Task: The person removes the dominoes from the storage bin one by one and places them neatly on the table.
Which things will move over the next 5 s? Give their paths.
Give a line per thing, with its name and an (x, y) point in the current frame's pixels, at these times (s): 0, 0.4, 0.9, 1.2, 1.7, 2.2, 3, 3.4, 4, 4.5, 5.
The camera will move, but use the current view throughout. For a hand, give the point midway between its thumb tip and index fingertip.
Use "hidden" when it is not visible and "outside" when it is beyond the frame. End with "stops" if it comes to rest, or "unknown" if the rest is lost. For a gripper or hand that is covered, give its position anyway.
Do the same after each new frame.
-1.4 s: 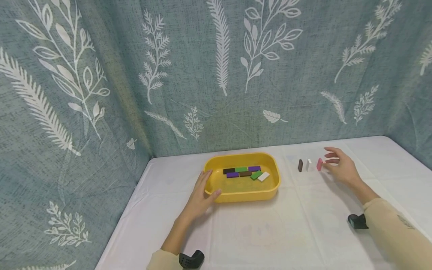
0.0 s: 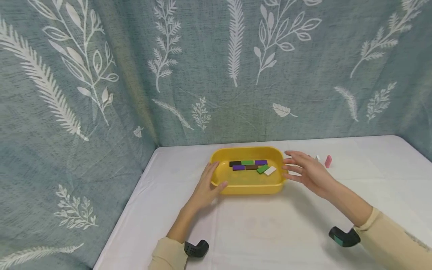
purple domino: (238, 168) (238, 168) (238, 168) (238, 168) (233, 171) (218, 175) (217, 176) stops
right hand: (276, 152) (244, 152) (228, 154) (227, 156) (223, 160) (212, 166) (207, 168) stops

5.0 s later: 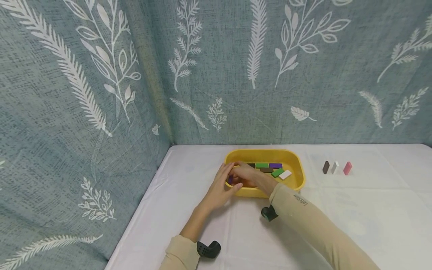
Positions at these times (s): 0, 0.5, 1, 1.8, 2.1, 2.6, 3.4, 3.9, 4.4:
purple domino: (231, 179) (246, 162) (310, 132) (371, 160) (362, 166) (358, 166) stops
right hand: (220, 168) (237, 151) (299, 123) (356, 149) (348, 155) (344, 157) (342, 158) (342, 158) (346, 159)

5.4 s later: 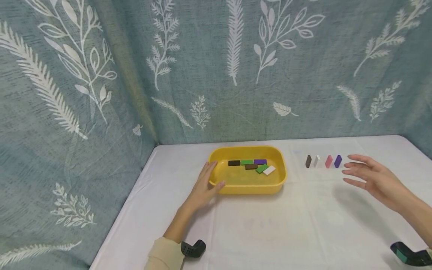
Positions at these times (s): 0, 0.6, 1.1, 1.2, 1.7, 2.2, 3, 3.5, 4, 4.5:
black domino: (234, 163) (234, 163) (234, 163) (234, 163) (234, 163) (225, 165) (220, 172) (217, 173) stops
right hand: (337, 161) (273, 154) (240, 148) (237, 148) (226, 149) (220, 155) (212, 164) (208, 164) stops

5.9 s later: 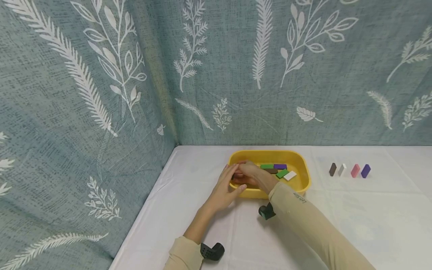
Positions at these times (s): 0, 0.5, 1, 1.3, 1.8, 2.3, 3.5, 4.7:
black domino: (234, 177) (233, 178) (236, 176) (252, 163) (311, 143) (371, 145) (380, 168) (376, 172)
right hand: (227, 164) (225, 165) (227, 164) (242, 154) (298, 134) (355, 133) (364, 158) (356, 161)

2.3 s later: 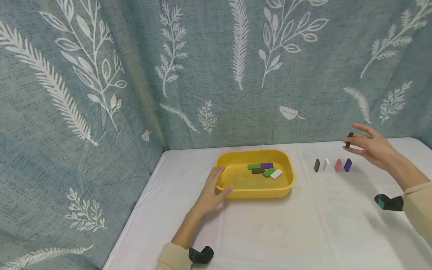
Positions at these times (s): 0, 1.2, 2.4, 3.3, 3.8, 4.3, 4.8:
black domino: (349, 140) (359, 161) (356, 166) stops
right hand: (335, 130) (345, 153) (338, 156) (340, 155) unknown

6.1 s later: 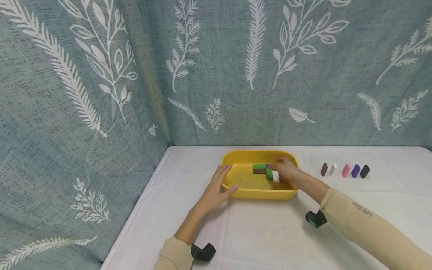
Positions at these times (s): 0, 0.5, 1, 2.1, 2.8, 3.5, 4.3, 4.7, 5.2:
white domino: (275, 176) (264, 183) (255, 187) (240, 186) (236, 185) (233, 183) (250, 169) (277, 162) (316, 167)
green domino: (269, 174) (258, 174) stops
brown domino: (260, 171) (249, 171) stops
right hand: (263, 162) (251, 169) (240, 180) (231, 181) (225, 179) (224, 175) (238, 158) (264, 151) (302, 155)

